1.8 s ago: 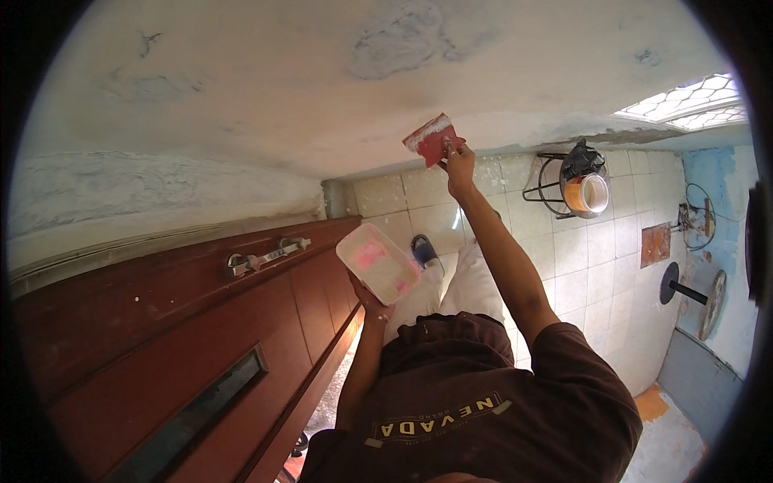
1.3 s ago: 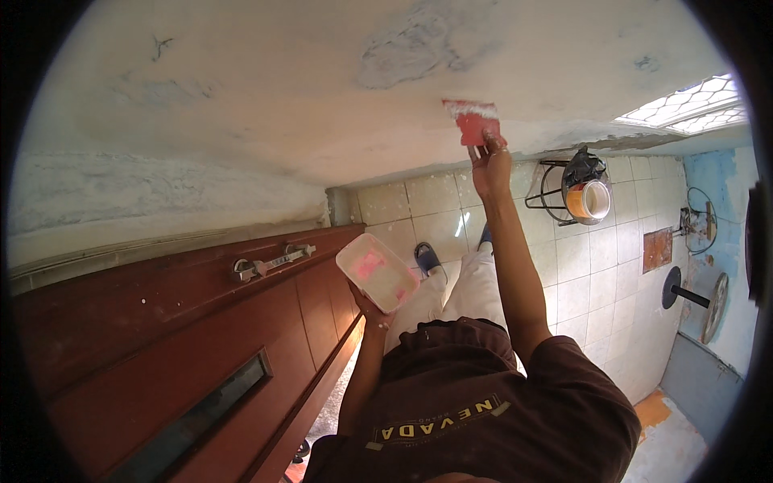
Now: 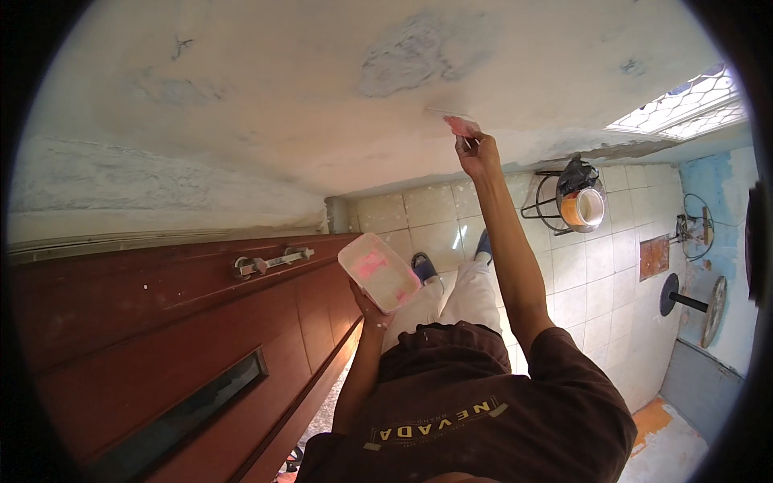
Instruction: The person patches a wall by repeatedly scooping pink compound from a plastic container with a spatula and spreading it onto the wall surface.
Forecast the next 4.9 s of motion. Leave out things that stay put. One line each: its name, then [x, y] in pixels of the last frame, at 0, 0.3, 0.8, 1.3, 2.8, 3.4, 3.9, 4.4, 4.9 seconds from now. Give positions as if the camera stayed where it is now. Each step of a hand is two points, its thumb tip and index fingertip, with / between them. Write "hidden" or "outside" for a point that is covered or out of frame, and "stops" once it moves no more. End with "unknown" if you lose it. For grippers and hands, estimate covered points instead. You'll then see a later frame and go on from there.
red putty spatula: [460, 126] [447, 143] [442, 129] [465, 144] [522, 182] [603, 188] [593, 145] [596, 126] [583, 137]
rectangular plastic container with pink compound: [379, 272] [379, 274] [376, 271] [384, 257] [500, 167] [538, 188] [522, 217] [520, 224] [527, 219]
left hand: [354, 276]/[373, 259] [352, 278]/[372, 262] [351, 275]/[372, 257] [348, 259]/[374, 238] [472, 169]/[498, 149] [511, 182]/[527, 165] [501, 222]/[509, 199] [499, 230]/[506, 208] [507, 225]/[515, 202]
right hand: [472, 130]/[465, 124] [457, 147]/[456, 146] [450, 134]/[446, 127] [483, 156]/[478, 152] [531, 184]/[534, 175] [616, 191]/[610, 185] [598, 147]/[595, 145] [599, 127]/[598, 122] [584, 139]/[582, 134]

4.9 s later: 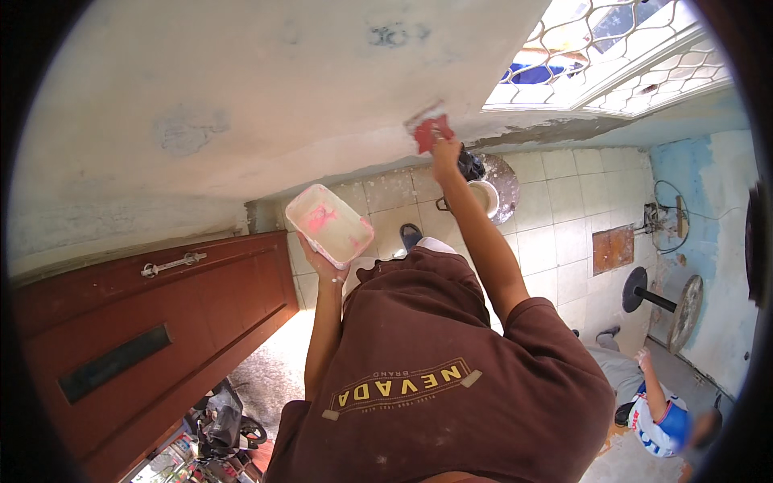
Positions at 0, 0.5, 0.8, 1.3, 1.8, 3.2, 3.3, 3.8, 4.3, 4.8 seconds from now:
red putty spatula: [430, 127] [454, 108] [422, 116] [453, 99] [478, 124] [366, 137] [413, 132] [287, 141] [291, 186] [303, 161]
rectangular plastic container with pink compound: [330, 225] [323, 239] [329, 231] [326, 236] [332, 229] [262, 223] [256, 233] [240, 248] [238, 276] [242, 285]
left hand: [298, 232]/[320, 209] [292, 247]/[314, 224] [295, 239]/[318, 216] [296, 242]/[319, 219] [299, 233]/[322, 211] [237, 226]/[256, 206] [232, 237]/[252, 216] [216, 253]/[235, 234] [216, 281]/[232, 264] [224, 292]/[237, 277]
right hand: [432, 129]/[428, 124] [454, 107]/[458, 102] [428, 119]/[427, 114] [451, 95]/[456, 91] [482, 120]/[476, 121] [368, 144]/[366, 132] [415, 134]/[416, 129] [280, 146]/[284, 141] [297, 180]/[289, 180] [309, 165]/[306, 161]

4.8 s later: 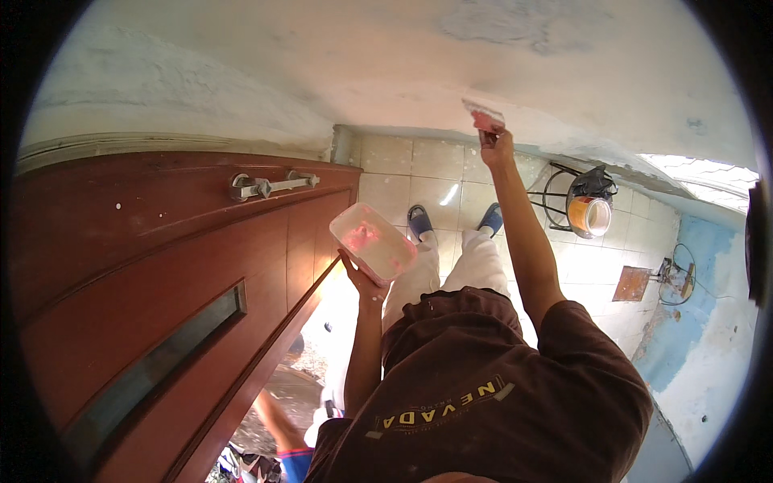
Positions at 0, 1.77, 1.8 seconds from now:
red putty spatula: [486, 117] [493, 174] [499, 183]
rectangular plastic container with pink compound: [373, 244] [416, 204] [420, 202]
left hand: [341, 250]/[364, 231] [375, 206]/[407, 190] [379, 204]/[412, 189]
right hand: [494, 125]/[487, 118] [508, 180]/[506, 174] [512, 192]/[511, 184]

